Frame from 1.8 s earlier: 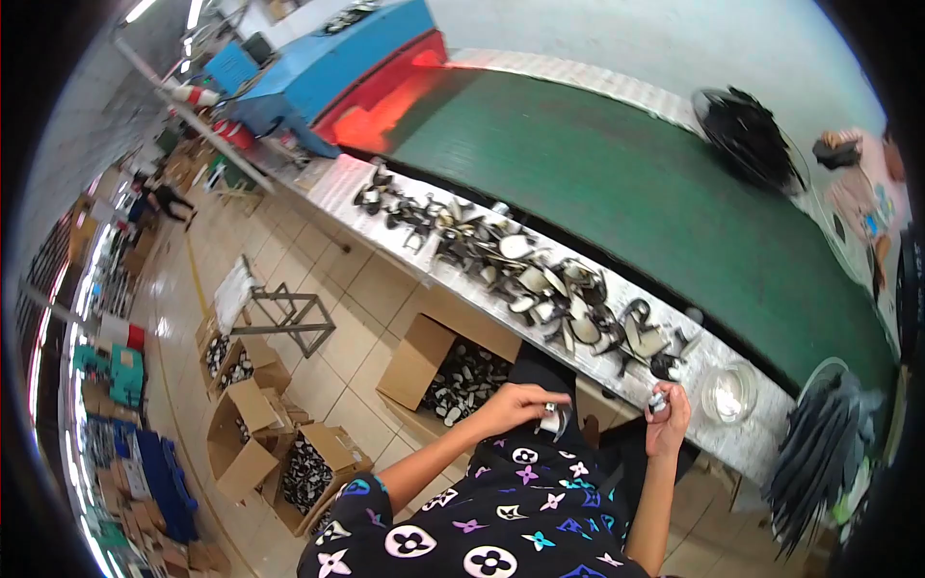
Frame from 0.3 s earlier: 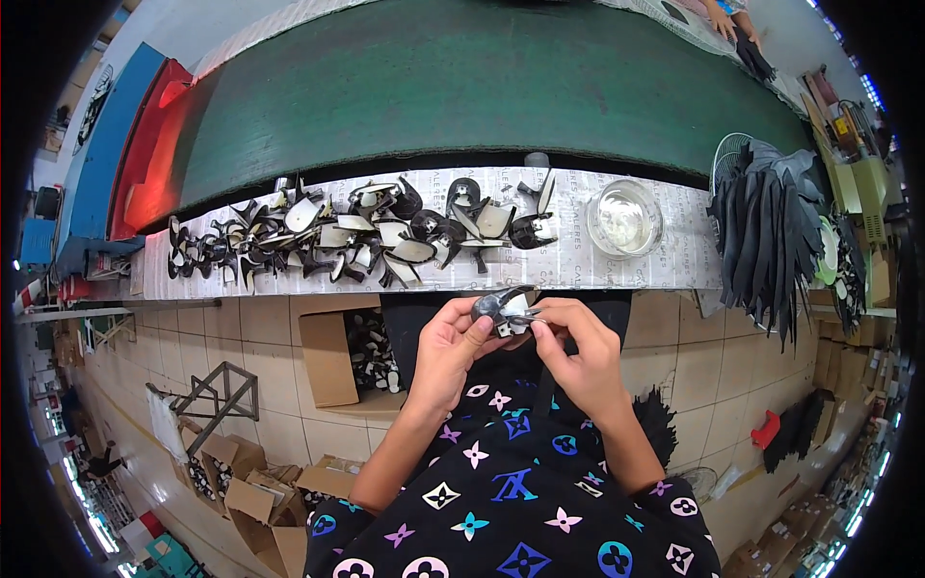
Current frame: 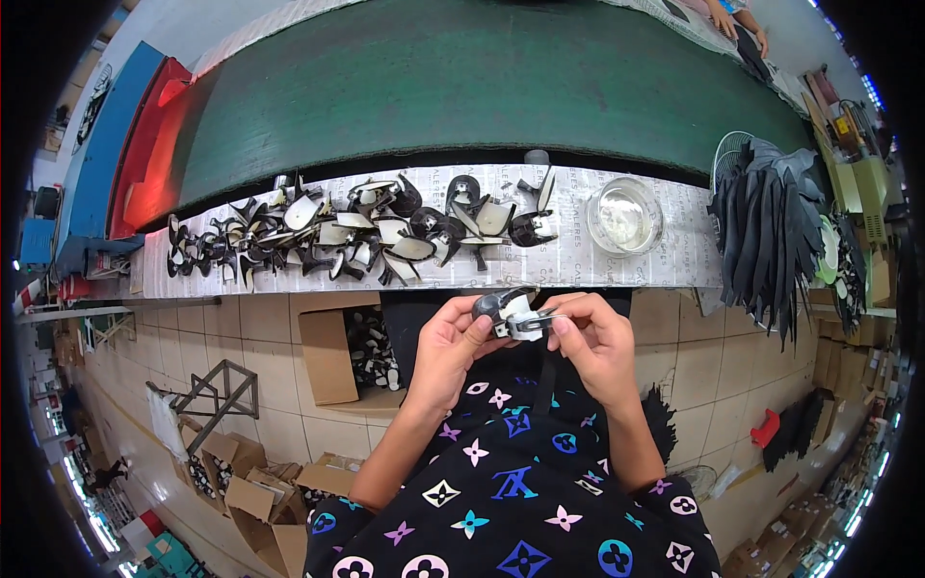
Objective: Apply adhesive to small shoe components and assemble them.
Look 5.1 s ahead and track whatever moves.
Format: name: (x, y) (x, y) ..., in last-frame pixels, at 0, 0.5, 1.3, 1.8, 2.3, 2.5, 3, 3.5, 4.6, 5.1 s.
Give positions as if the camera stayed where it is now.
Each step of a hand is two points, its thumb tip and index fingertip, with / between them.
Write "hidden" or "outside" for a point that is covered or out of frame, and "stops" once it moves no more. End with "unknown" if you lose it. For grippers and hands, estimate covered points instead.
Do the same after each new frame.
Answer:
metal clip with white adhesive swab: (529, 324) (525, 314) (553, 299) (528, 318) (547, 309) (536, 318) (558, 313) (543, 313) (560, 224) (544, 239)
left hand: (486, 317)/(492, 304) (489, 321)/(490, 308) (476, 314)/(489, 308) (483, 311)/(494, 309) (480, 312)/(492, 312) (481, 313)/(494, 314) (486, 318)/(495, 320) (499, 332)/(499, 324) (422, 300)/(424, 291) (541, 301)/(540, 299)
right hand: (556, 322)/(553, 319) (546, 325)/(553, 315) (572, 310)/(580, 302) (546, 324)/(554, 316) (563, 322)/(573, 313) (553, 331)/(563, 321) (579, 319)/(587, 311) (560, 321)/(570, 314) (587, 221)/(576, 219) (566, 238)/(559, 240)

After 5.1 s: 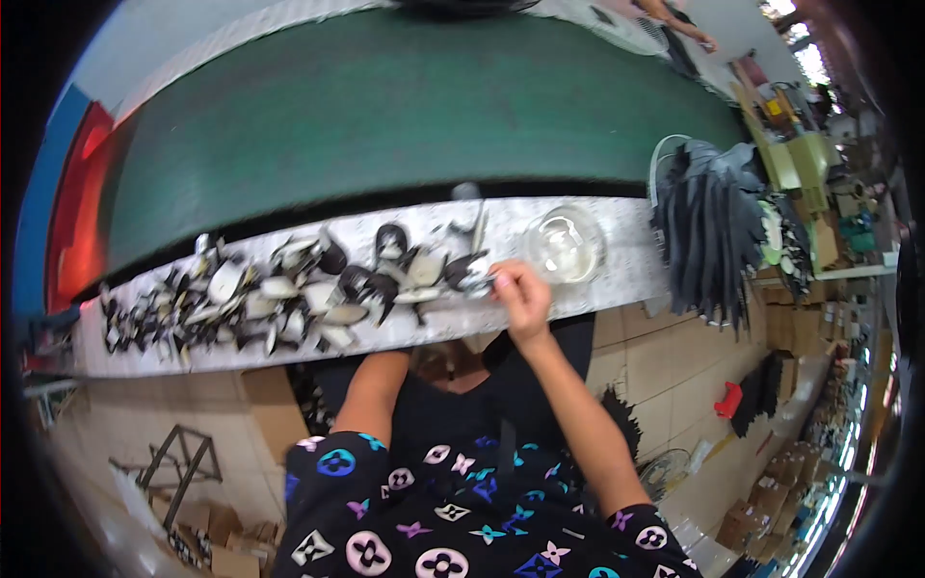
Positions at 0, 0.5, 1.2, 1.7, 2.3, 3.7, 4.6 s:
metal clip with white adhesive swab: (478, 282) (467, 297) (491, 313) (472, 293) (517, 447) (495, 424) (497, 410)
black and white shoe heel: hidden hidden hidden (435, 361) (447, 416) (446, 415) (464, 415)
left hand: (481, 335)/(480, 332) (615, 208)/(615, 206) (476, 347)/(476, 345) (428, 355)/(428, 351) (431, 433)/(424, 410) (431, 433)/(428, 420) (447, 430)/(443, 422)
right hand: (501, 278)/(494, 280) (489, 291)/(484, 294) (504, 288)/(500, 303) (487, 271)/(477, 281) (553, 442)/(548, 436) (518, 428)/(529, 416) (515, 415)/(525, 410)

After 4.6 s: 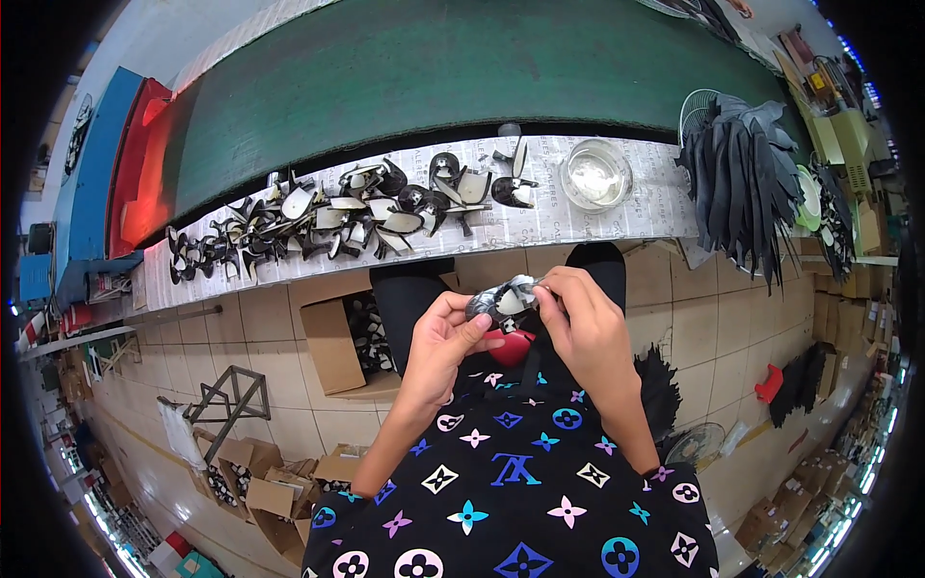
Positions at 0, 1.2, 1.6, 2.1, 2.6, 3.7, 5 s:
metal clip with white adhesive swab: (526, 289) (516, 292) (536, 280) (544, 294) (520, 302) (552, 290) (568, 315)
black and white shoe heel: (500, 302) (496, 300) (502, 300) (501, 300) (495, 295) (502, 299) (447, 338)
left hand: (484, 314)/(481, 308) (487, 311)/(482, 304) (487, 312)/(484, 306) (476, 306)/(484, 302) (475, 301)/(481, 303) (482, 303)/(487, 302) (423, 350)/(447, 324)
right hand: (542, 296)/(550, 290) (535, 298)/(544, 290) (551, 285)/(561, 282) (565, 294)/(574, 288) (539, 306)/(547, 298) (568, 297)/(577, 293) (598, 291)/(584, 296)

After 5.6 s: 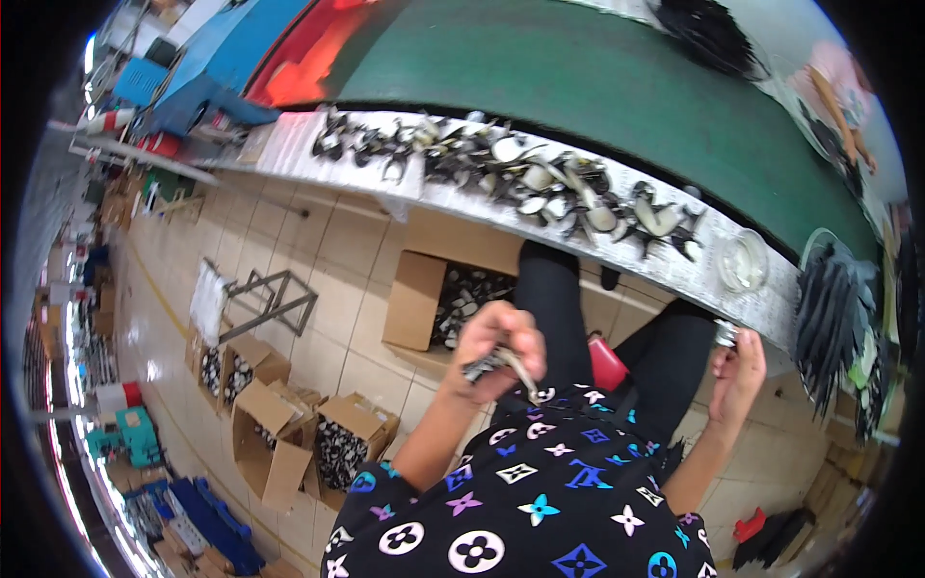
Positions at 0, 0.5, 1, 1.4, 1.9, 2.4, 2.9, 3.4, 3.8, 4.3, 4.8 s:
metal clip with white adhesive swab: (726, 335) (758, 273) (742, 259) (742, 262) (761, 276) (769, 280) (762, 281) (766, 288) (815, 261) (761, 268) (803, 275)
black and white shoe heel: (663, 220) (663, 220) (663, 220) (663, 220) (663, 220) (663, 220) (663, 220) (663, 220) (663, 220) (661, 243) (636, 405)
left hand: (468, 344)/(501, 324) (487, 340)/(483, 340) (545, 293)/(503, 271) unknown
right hand: (746, 333)/(733, 332) (768, 273)/(766, 276) (746, 263)/(752, 266) (750, 264)/(754, 267) (773, 277)/(774, 279) (779, 282)/(779, 284) (771, 287)/(774, 287) (773, 296)/(775, 294) (818, 278)/(822, 276) (767, 281)/(769, 281) (803, 292)/(809, 289)

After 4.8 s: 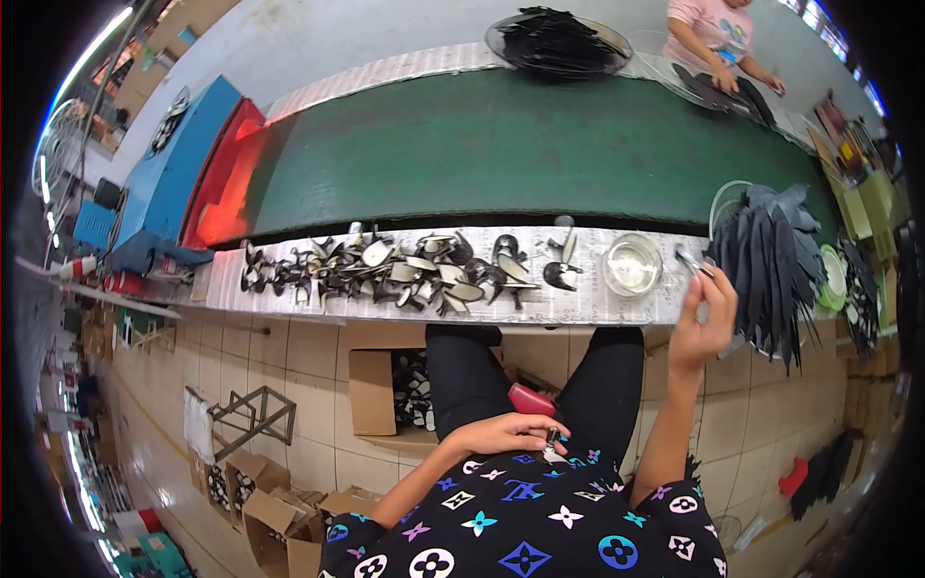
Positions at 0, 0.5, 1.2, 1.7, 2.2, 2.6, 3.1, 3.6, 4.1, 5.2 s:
metal clip with white adhesive swab: (688, 262) (613, 317) (550, 359) (549, 360) (563, 357) (550, 355) (568, 344) (571, 356) (554, 358) (605, 345)
black and white shoe heel: (552, 444) (527, 357) (531, 355) (533, 356) (535, 353) (534, 353) (542, 356) (539, 359) (541, 353) (454, 361)
left hand: (543, 447)/(568, 426) (516, 369)/(514, 341) (517, 360)/(523, 351) (520, 363)/(524, 356) (520, 362)/(526, 355) (525, 363)/(524, 355) (528, 364)/(528, 359) (515, 360)/(525, 360) (521, 354)/(529, 356) (444, 372)/(442, 365)
right hand: (695, 278)/(700, 273) (636, 317)/(635, 316) (564, 373)/(572, 364) (563, 370)/(569, 362) (583, 358)/(584, 352) (563, 362)/(570, 352) (580, 352)/(587, 344) (591, 356)/(596, 352) (570, 362)/(576, 356) (628, 343)/(624, 340)

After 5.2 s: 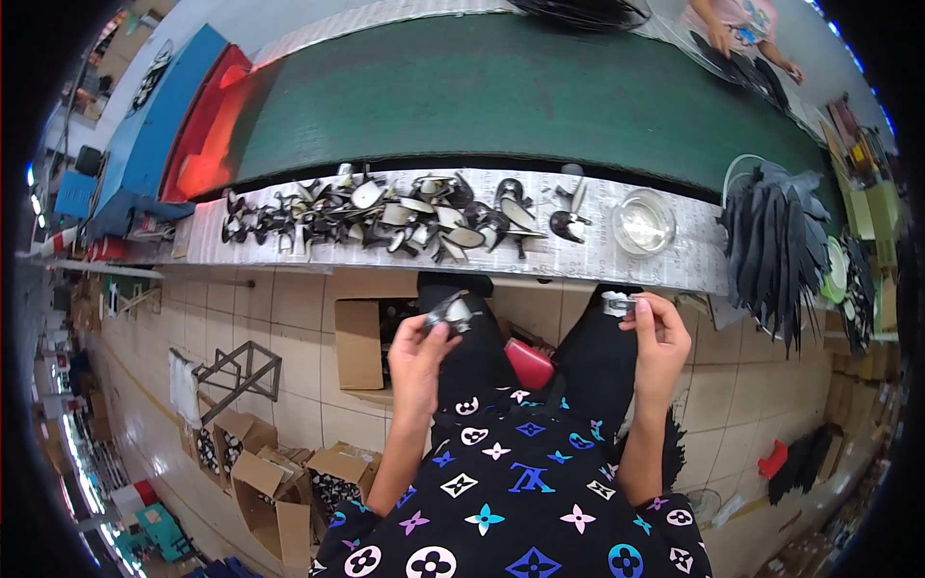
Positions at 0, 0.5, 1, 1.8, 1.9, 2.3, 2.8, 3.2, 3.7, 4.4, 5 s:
metal clip with white adhesive swab: (617, 303) (613, 314) (634, 324) (556, 316) (555, 314) (565, 320) (581, 316) (572, 318) (595, 312) (575, 323) (591, 321)
black and white shoe heel: (568, 225) (568, 225) (558, 220) (532, 305) (534, 306) (545, 312) (549, 316) stops
left hand: (439, 326)/(437, 317) (487, 255)/(480, 237) (559, 223)/(556, 213) (519, 312)/(527, 295) (524, 315)/(533, 299) (534, 318)/(543, 302) (539, 322)/(547, 304) (544, 327)/(550, 308) (539, 323)/(547, 309) (539, 318)/(549, 313) (531, 310)/(544, 310)
right hand: (642, 304)/(637, 300) (634, 320)/(624, 319) (647, 338)/(637, 333) (575, 326)/(580, 316) (573, 327)/(578, 317) (583, 326)/(588, 320) (605, 320)/(606, 316) (590, 325)/(597, 316) (611, 320)/(621, 315) (590, 334)/(599, 325) (606, 330)/(617, 324)

